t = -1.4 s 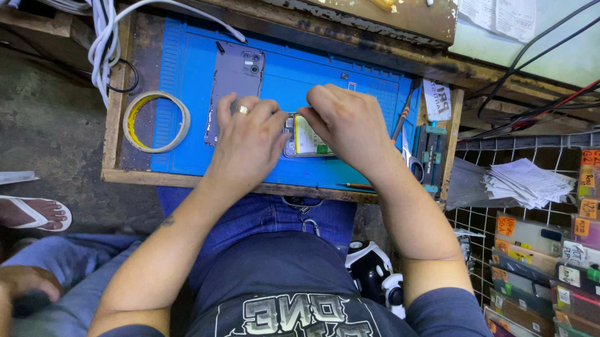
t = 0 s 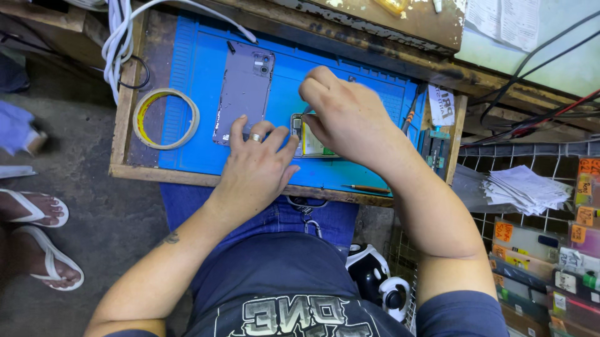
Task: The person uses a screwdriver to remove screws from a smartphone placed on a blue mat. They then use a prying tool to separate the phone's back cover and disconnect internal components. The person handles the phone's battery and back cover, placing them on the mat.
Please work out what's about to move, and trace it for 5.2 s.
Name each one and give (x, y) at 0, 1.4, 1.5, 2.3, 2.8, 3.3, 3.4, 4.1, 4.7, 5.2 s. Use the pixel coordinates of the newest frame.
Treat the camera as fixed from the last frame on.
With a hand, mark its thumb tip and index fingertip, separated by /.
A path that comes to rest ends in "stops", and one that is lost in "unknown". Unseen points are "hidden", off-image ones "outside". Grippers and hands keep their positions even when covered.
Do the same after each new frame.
opened smartphone with exposed battery: (323, 139) (337, 140) (339, 142) (337, 141) (331, 140) (323, 137) stops
silver precision screwdriver: (307, 110) (466, 132) (454, 157) (385, 160) stops
thin brown-handled prying tool: (368, 189) (368, 189) (368, 189) (353, 195) (330, 135) hidden hidden hidden hidden hidden
left hand: (295, 171)/(296, 139) (299, 168)/(305, 143) (294, 160)/(305, 141) (304, 163)/(302, 144) (297, 157)/(300, 139) (293, 159)/(299, 137) stops
right hand: (306, 120)/(313, 103) (440, 139)/(485, 111) (440, 162)/(475, 129) (364, 203)/(363, 194) (346, 154)/(336, 133) (325, 134)/(320, 117) (328, 133)/(323, 117) (336, 133)/(332, 120) (333, 130)/(329, 116) (330, 132)/(326, 115)

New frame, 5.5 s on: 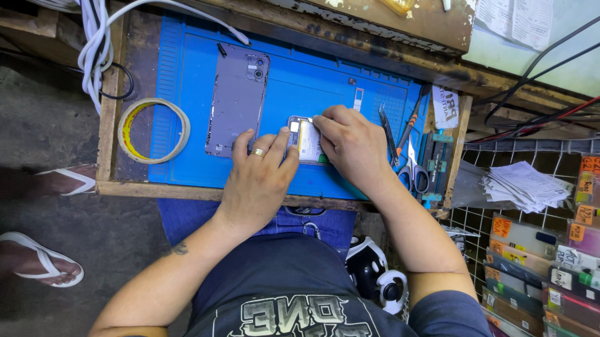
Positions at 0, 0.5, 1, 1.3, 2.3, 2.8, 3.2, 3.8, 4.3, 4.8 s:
opened smartphone with exposed battery: (317, 142) (318, 145) (313, 144) (315, 145) (309, 146) (311, 146) (309, 144) (307, 147) (307, 148) (330, 149)
left hand: (287, 170)/(292, 148) (287, 169)/(292, 149) (286, 170)/(290, 148) (287, 169)/(291, 148) (288, 169)/(292, 146) (286, 169)/(292, 146) (285, 169)/(292, 145) (288, 171)/(294, 146) (289, 167)/(293, 145) (295, 125)/(296, 121)
right hand: (320, 136)/(316, 121) (323, 137)/(317, 124) (316, 136)/(311, 122) (319, 136)/(312, 122) (314, 137)/(308, 123) (318, 139)/(311, 123) (311, 135)/(307, 122) (309, 136)/(305, 123) (311, 134)/(307, 121) (337, 125)/(331, 112)

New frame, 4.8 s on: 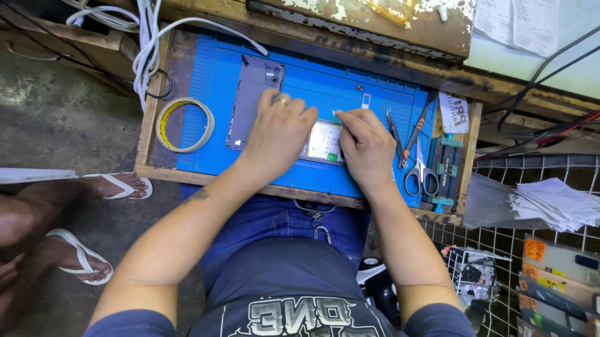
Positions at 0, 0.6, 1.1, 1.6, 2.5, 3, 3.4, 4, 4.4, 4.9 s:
silver precision screwdriver: (386, 164) (386, 164) (386, 164) (386, 164) (404, 160) (391, 141) (380, 134) (391, 110) (383, 111) (393, 100)
left hand: (306, 124)/(307, 121) (310, 120)/(305, 121) (291, 103)/(284, 105) (269, 181)/(262, 176) (226, 125)/(226, 119) (234, 110)/(231, 115) (262, 141)/(251, 142) (321, 144)/(315, 143) (325, 147)/(319, 144) (332, 144)/(328, 139)
right hand: (344, 124)/(338, 112) (353, 119)/(348, 108) (353, 125)/(348, 114) (342, 180)/(339, 166) (400, 157)/(409, 138) (388, 152)/(398, 132) (373, 140)/(394, 114) (380, 118)/(416, 91) (372, 119)/(425, 86) (389, 104)/(387, 88)

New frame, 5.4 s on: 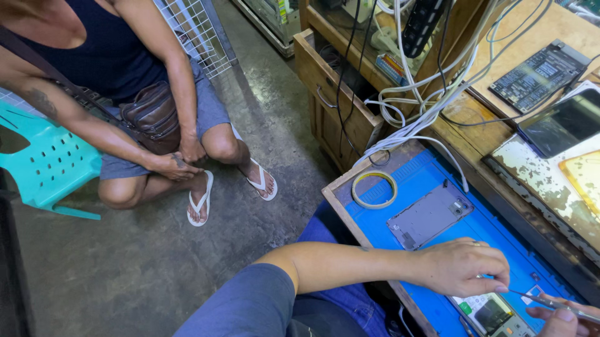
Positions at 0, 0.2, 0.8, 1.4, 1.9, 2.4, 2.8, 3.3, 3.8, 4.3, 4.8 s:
silver precision screwdriver: (559, 306) (559, 304) (545, 295) (557, 294) (547, 252) (542, 263) (522, 259) (520, 257) (497, 253) (502, 254) (508, 255)
left hand: (501, 294)/(496, 288) (500, 294)/(496, 286) (490, 291)/(490, 283) (494, 289)/(491, 278) (488, 252)/(490, 247) (480, 251)/(501, 256) (468, 248)/(485, 253) (466, 248)/(481, 249) (447, 291)/(466, 277) (438, 211)/(439, 211) (443, 210)/(437, 211)
right hand: (556, 301)/(554, 298) (557, 303)/(556, 306) (530, 303)/(574, 302) (540, 296)/(593, 295) (528, 260)/(584, 257) (524, 264)/(567, 255) (506, 262)/(545, 253) (507, 260)/(539, 249) (497, 249)/(518, 271) (504, 251)/(527, 264) (500, 257)/(521, 264)

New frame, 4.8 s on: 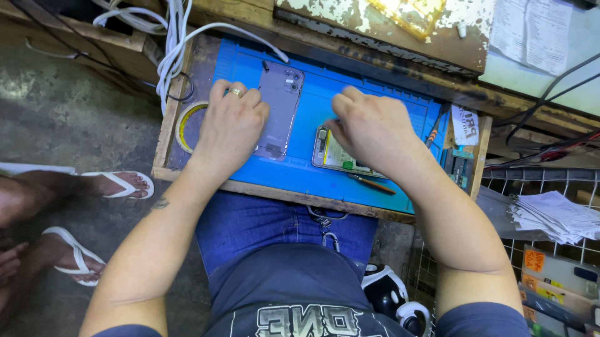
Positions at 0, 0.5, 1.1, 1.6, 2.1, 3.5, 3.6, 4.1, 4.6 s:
silver precision screwdriver: (330, 122) (332, 121) (365, 115) (359, 121) (359, 124) (337, 130) (335, 132) (332, 132) (324, 135)
left hand: (261, 114)/(258, 119) (286, 123)/(277, 123) (314, 135)/(308, 132) (320, 144)/(316, 137) (321, 144)/(317, 140) (304, 146)/(323, 133) (303, 145)/(322, 132) (292, 146)/(299, 132) (254, 132)/(256, 119)
right hand: (331, 124)/(348, 118) (330, 128)/(336, 107) (355, 124)/(382, 92) (349, 132)/(380, 95) (349, 133)/(379, 97) (331, 137)/(341, 115) (330, 139)/(335, 124) (331, 145)/(340, 131) (329, 141)/(331, 127)

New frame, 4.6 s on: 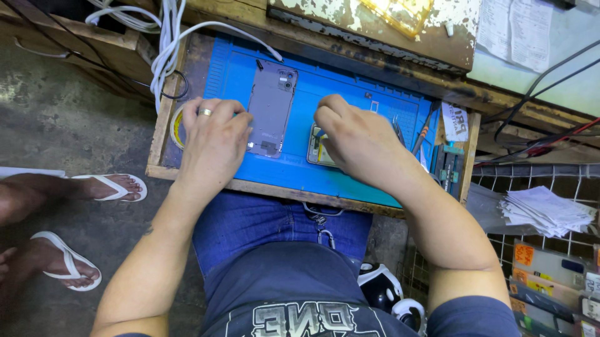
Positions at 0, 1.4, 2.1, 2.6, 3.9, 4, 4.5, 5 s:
silver precision screwdriver: (320, 134) (323, 131) (372, 139) (366, 141) (329, 142) (327, 143) hidden hidden
left hand: (249, 132)/(251, 119) (300, 141)/(295, 140) (314, 147)/(321, 153) (315, 148)/(320, 156) (298, 159)/(314, 144) (297, 159)/(312, 142) (283, 150)/(274, 148) (265, 135)/(269, 129)
right hand: (325, 140)/(327, 126) (331, 132)/(335, 127) (358, 150)/(405, 124) (352, 151)/(393, 122) (324, 148)/(331, 132) (323, 150)/(329, 133) (319, 139)/(342, 144) (316, 142)/(335, 140)

